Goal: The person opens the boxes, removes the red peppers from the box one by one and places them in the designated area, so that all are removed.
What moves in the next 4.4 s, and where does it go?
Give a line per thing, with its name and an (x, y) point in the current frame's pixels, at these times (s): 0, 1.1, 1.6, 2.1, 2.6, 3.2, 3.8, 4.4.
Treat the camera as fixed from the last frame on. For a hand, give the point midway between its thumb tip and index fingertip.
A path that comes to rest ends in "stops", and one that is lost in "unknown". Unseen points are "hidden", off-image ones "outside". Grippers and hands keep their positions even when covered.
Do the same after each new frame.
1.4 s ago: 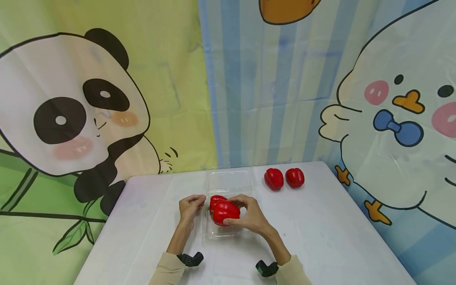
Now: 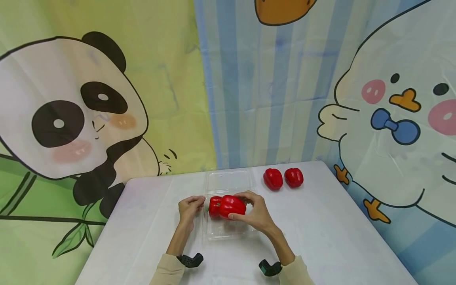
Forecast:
large red bell pepper: (232, 207) (238, 204) (242, 202) (245, 200) (250, 197) (257, 196) (263, 194) (269, 194)
right hand: (229, 206) (236, 203) (239, 201) (243, 199) (249, 197) (256, 195) (262, 193) (269, 191)

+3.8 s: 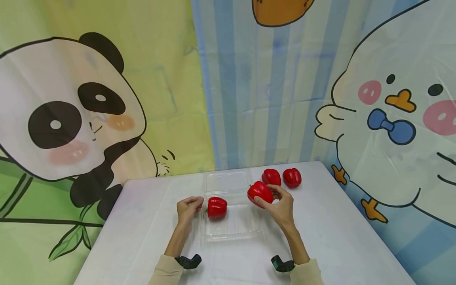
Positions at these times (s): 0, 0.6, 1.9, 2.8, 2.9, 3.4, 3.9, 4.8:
large red bell pepper: (261, 194) (267, 194) (274, 195) (278, 198) stops
right hand: (261, 193) (268, 191) (276, 192) (280, 196) stops

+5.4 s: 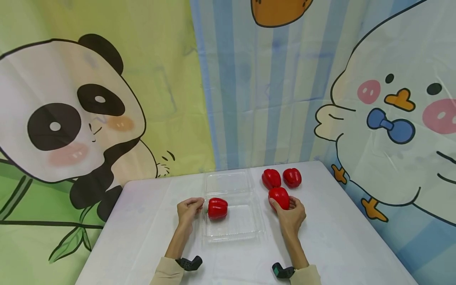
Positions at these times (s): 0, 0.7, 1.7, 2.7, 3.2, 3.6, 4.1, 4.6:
right hand: (280, 199) (282, 193) (248, 196) (234, 203) (230, 205) (227, 206) (224, 207) (222, 208)

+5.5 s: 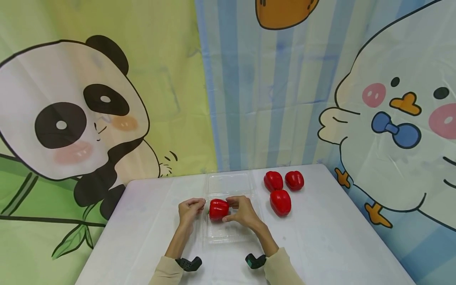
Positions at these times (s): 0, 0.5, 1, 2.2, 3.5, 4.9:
small red bell pepper: (219, 210) (219, 209) (219, 210) (222, 210) (230, 200) (238, 195)
right hand: (222, 210) (220, 210) (219, 211) (223, 210) (231, 199) (240, 194)

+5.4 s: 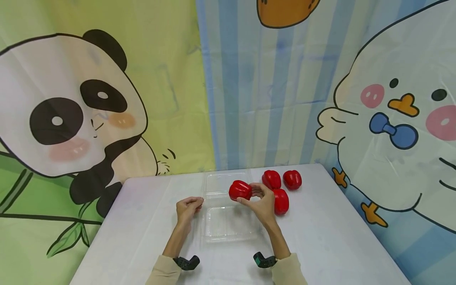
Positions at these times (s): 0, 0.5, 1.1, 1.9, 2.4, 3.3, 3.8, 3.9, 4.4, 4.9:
small red bell pepper: (240, 191) (242, 190) (247, 189) (254, 187) (258, 187) (263, 186) (269, 186) (272, 186) (281, 186) (291, 185)
right hand: (243, 192) (245, 191) (250, 190) (258, 188) (262, 188) (267, 187) (274, 187) (277, 186) (286, 186) (294, 186)

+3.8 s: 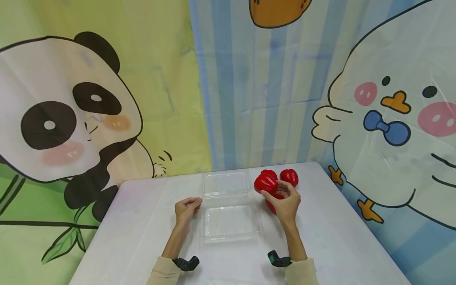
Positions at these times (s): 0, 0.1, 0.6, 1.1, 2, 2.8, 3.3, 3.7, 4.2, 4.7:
small red bell pepper: (266, 185) (268, 185) (278, 185) (287, 184) (294, 188) (296, 195) stops
right hand: (270, 187) (273, 186) (282, 185) (290, 185) (299, 190) (300, 198) (301, 199) stops

